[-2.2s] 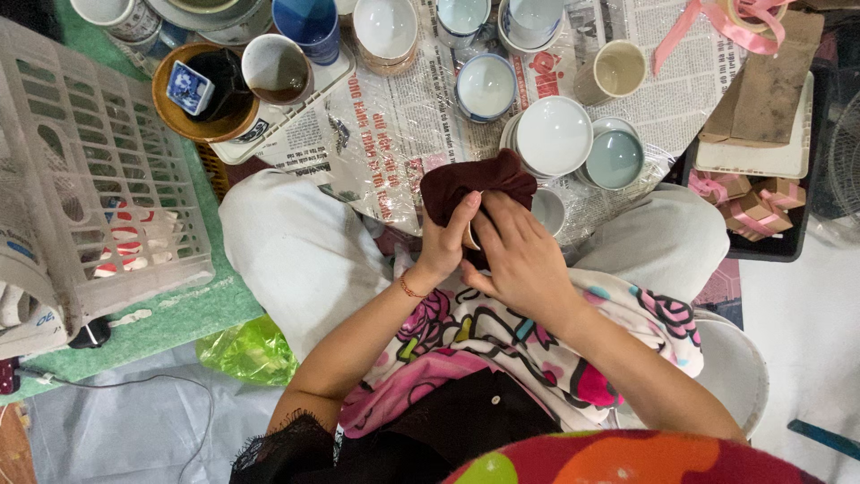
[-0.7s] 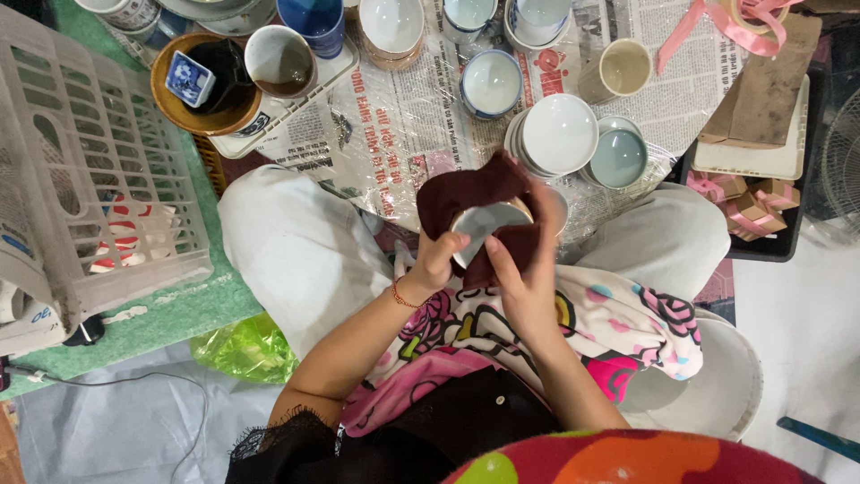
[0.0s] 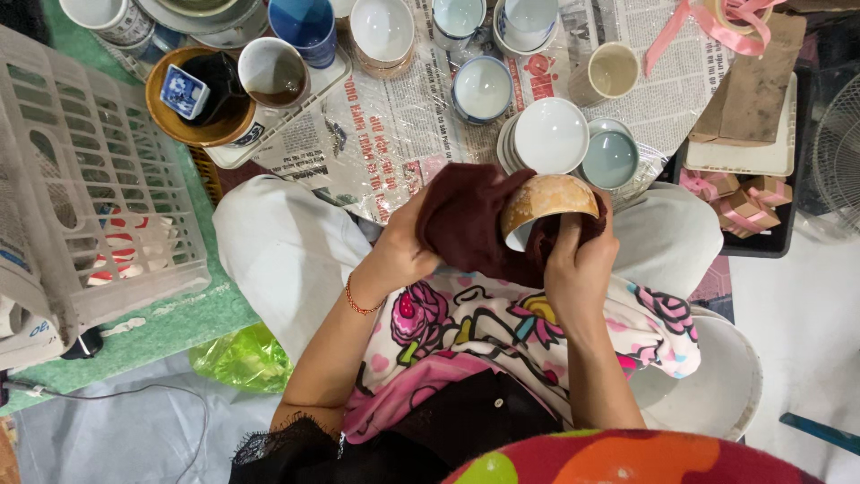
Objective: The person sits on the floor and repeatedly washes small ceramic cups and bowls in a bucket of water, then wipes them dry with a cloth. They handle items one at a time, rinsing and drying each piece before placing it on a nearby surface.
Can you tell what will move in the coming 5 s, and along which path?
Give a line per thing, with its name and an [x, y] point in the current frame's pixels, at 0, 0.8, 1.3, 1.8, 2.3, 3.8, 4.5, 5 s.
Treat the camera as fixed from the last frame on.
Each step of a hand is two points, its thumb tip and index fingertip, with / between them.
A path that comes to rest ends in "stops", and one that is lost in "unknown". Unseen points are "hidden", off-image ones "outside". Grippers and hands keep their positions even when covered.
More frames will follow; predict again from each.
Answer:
dark maroon cloth: [470, 222] [483, 238] [477, 228] [489, 203] [472, 228] [477, 235] [488, 234] [534, 223]
mottled tan teacup with white inside: [548, 211] [540, 209] [503, 207] [494, 205] [485, 203] [480, 202] [493, 193] [456, 199]
left hand: [459, 233]/[466, 171] [502, 230]/[492, 185] [489, 223]/[482, 183] [474, 230]/[479, 195] [481, 207]/[469, 163] [471, 224]/[462, 177] [479, 222]/[464, 173] [461, 211]/[459, 172]
right hand: [574, 209]/[574, 183] [553, 218]/[578, 188] [518, 228]/[539, 186] [517, 232]/[517, 181] [508, 225]/[535, 171] [510, 212]/[512, 192] [516, 200]/[527, 186] [579, 234]/[591, 199]

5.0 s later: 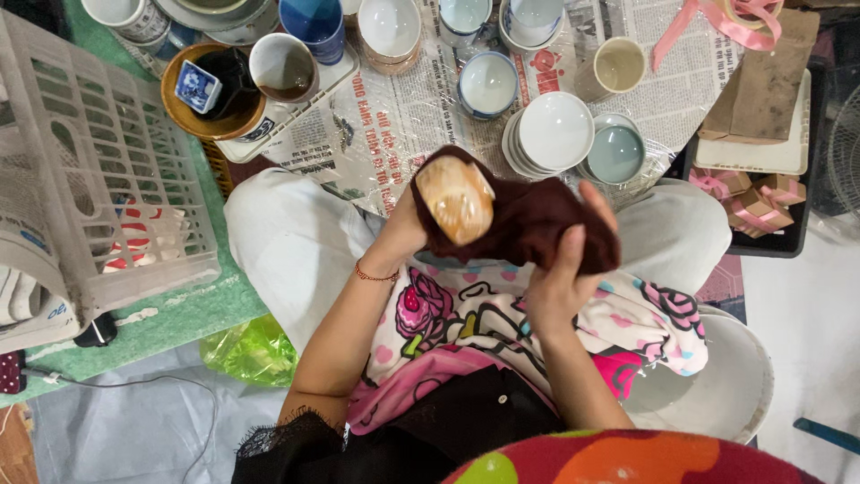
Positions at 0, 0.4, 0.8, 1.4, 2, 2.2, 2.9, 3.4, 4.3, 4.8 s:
dark maroon cloth: [531, 222] [481, 239] [442, 236] [423, 207] [424, 175] [432, 172] [442, 160] [430, 147] [434, 176] [412, 179]
mottled tan teacup with white inside: [454, 199] [432, 229] [461, 213] [451, 173] [488, 179] [500, 175] [506, 172] outside outside outside
left hand: [460, 211]/[457, 173] [437, 228]/[448, 200] [453, 208]/[459, 177] [432, 202]/[428, 158] [448, 215]/[454, 184] [471, 234]/[485, 200] [416, 181]/[414, 129] [420, 169]/[441, 134] [425, 141]/[430, 120] [371, 119]/[357, 105]
right hand: [574, 232]/[586, 197] [470, 261]/[498, 225] [511, 225]/[530, 190] [470, 185]/[475, 151] [489, 189]/[492, 181] [495, 190]/[510, 174] [550, 160]/[529, 155] outside outside [370, 81]/[345, 43]

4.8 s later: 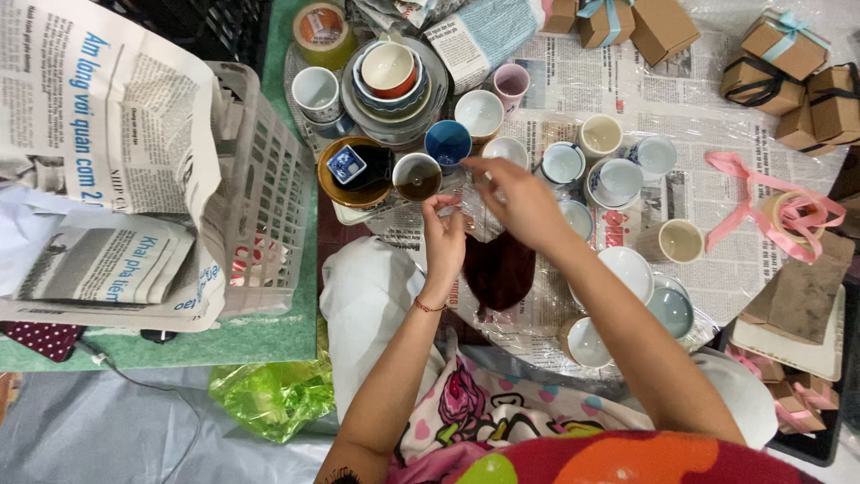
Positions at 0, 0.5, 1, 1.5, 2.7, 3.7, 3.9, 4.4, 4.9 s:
brown and white cup: [417, 177] [421, 181] [437, 186] [444, 186] [466, 200] [462, 148] stops
tall blue cup: [447, 144] [447, 144] [447, 144] [447, 144] [429, 149] [420, 142] stops
amber bowl holding small dishes: [356, 172] [356, 172] [356, 172] [356, 172] [356, 172] [356, 172] [356, 172] [359, 154] [357, 152]
left hand: [459, 213]/[450, 200] [427, 198]/[438, 195] [441, 207]/[457, 215] [446, 206]/[456, 215] [428, 165]/[432, 163] [397, 185]/[403, 185] [404, 193]/[372, 190] [415, 179]/[349, 187] [405, 170]/[331, 180]
right hand: [480, 189]/[470, 162] [464, 173]/[458, 160] [465, 168]/[453, 152] [459, 183]/[460, 162] [484, 199]/[491, 183] [487, 155]/[496, 142] stops

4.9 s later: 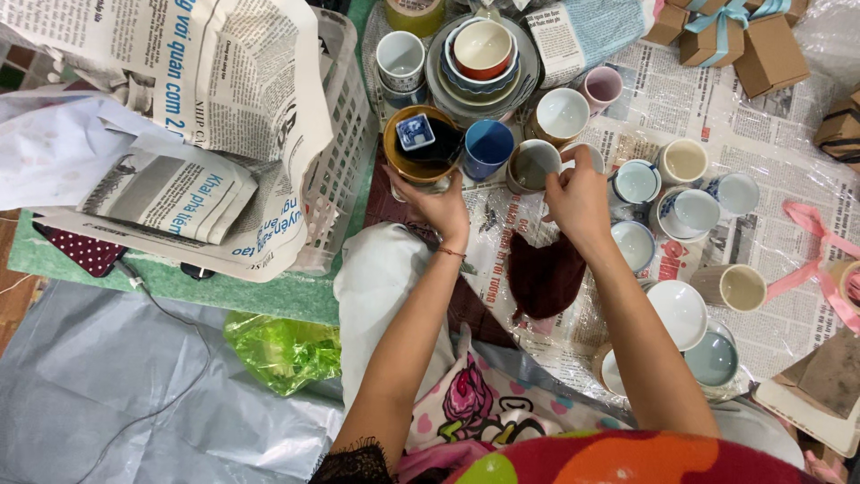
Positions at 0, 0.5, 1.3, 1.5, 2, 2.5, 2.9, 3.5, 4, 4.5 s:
brown and white cup: [535, 165] [537, 159] [544, 149] [547, 149] [548, 148] [551, 160] [565, 207] stops
tall blue cup: [486, 147] [486, 147] [491, 140] [492, 142] [490, 184] stops
amber bowl holding small dishes: [422, 144] [418, 138] [419, 170] stops
white cup with blue flowers: [734, 195] [734, 195] [734, 195] [734, 195] [734, 195] [734, 195] [734, 195] [745, 227] [804, 250] [817, 284]
white cup with blue flowers: [695, 211] [695, 211] [695, 211] [695, 211] [695, 211] [695, 211] [695, 211] [695, 211] [688, 224] [717, 221]
left hand: [460, 169]/[384, 165] [454, 173]/[379, 174] [502, 160]/[480, 144] [505, 161]/[486, 146] [498, 185]/[469, 169] [487, 200]/[489, 196] [639, 260]/[655, 238] [665, 227]/[699, 206] [679, 245]/[684, 238] [709, 255]/[717, 242]
right hand: [551, 174]/[560, 161] [552, 167]/[563, 156] [559, 163]/[569, 151] [560, 161]/[571, 148] [561, 155]/[572, 146] [568, 167]/[590, 147] [668, 256]/[678, 229] [729, 251]/[745, 243] [780, 275]/[808, 273] [792, 308]/[817, 308]

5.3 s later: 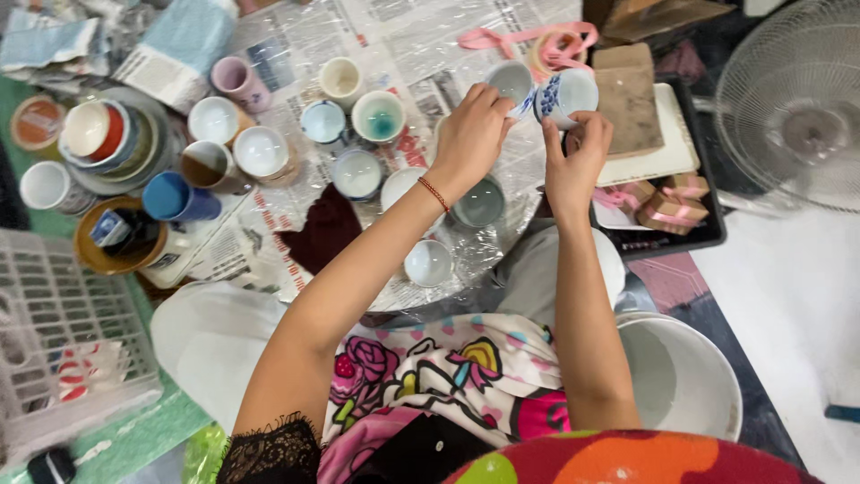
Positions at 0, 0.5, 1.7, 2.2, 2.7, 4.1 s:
white cup with blue flowers: [566, 98] [545, 114] [521, 119] [514, 119] [530, 109] [530, 109]
white cup with blue flowers: [509, 87] [504, 130] [510, 125] stops
left hand: [510, 125]/[508, 113] [504, 153]/[505, 151] [467, 144]/[473, 134] [472, 186]/[480, 172] [371, 189]/[383, 169] [371, 197]/[371, 182]
right hand: [547, 124]/[571, 123] [533, 140]/[558, 135] [504, 150]/[536, 115] [491, 148]/[518, 110] [499, 145]/[508, 120] [431, 239]/[435, 237]

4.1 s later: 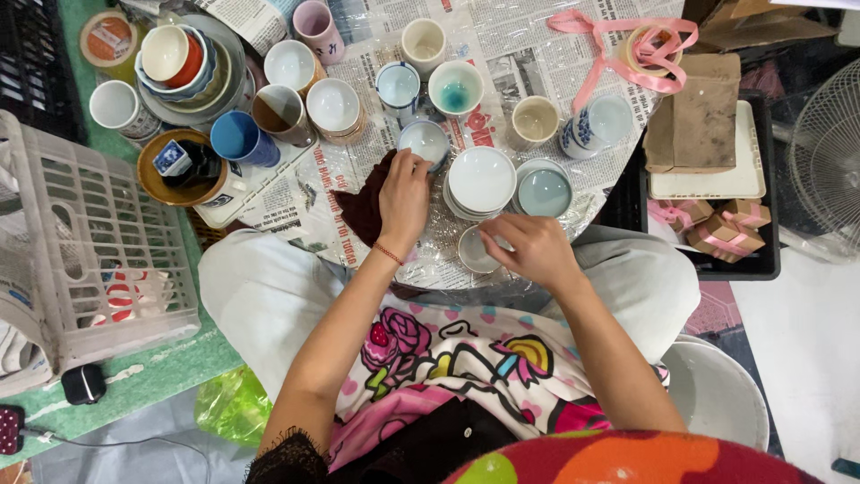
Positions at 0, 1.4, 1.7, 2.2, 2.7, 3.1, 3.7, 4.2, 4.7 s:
small blue-rimmed patterned bowl: [422, 144] [638, 376] [630, 349] [623, 340] [623, 342] [618, 337] [627, 343] hidden hidden
left hand: [425, 178]/[427, 162] [640, 370]/[627, 363] [632, 353]/[618, 336] [605, 339]/[602, 325] [596, 339]/[596, 323] [597, 330]/[594, 324] [614, 344]/[597, 327] [593, 332]/[591, 325] [595, 338]/[591, 331]
right hand: [485, 234]/[490, 233] [628, 372]/[620, 378] [605, 359]/[604, 371] [617, 353]/[620, 341] [628, 347]/[622, 344] [616, 344]/[616, 339] [626, 345]/[618, 342] [627, 341]/[632, 329] [624, 345]/[625, 338]

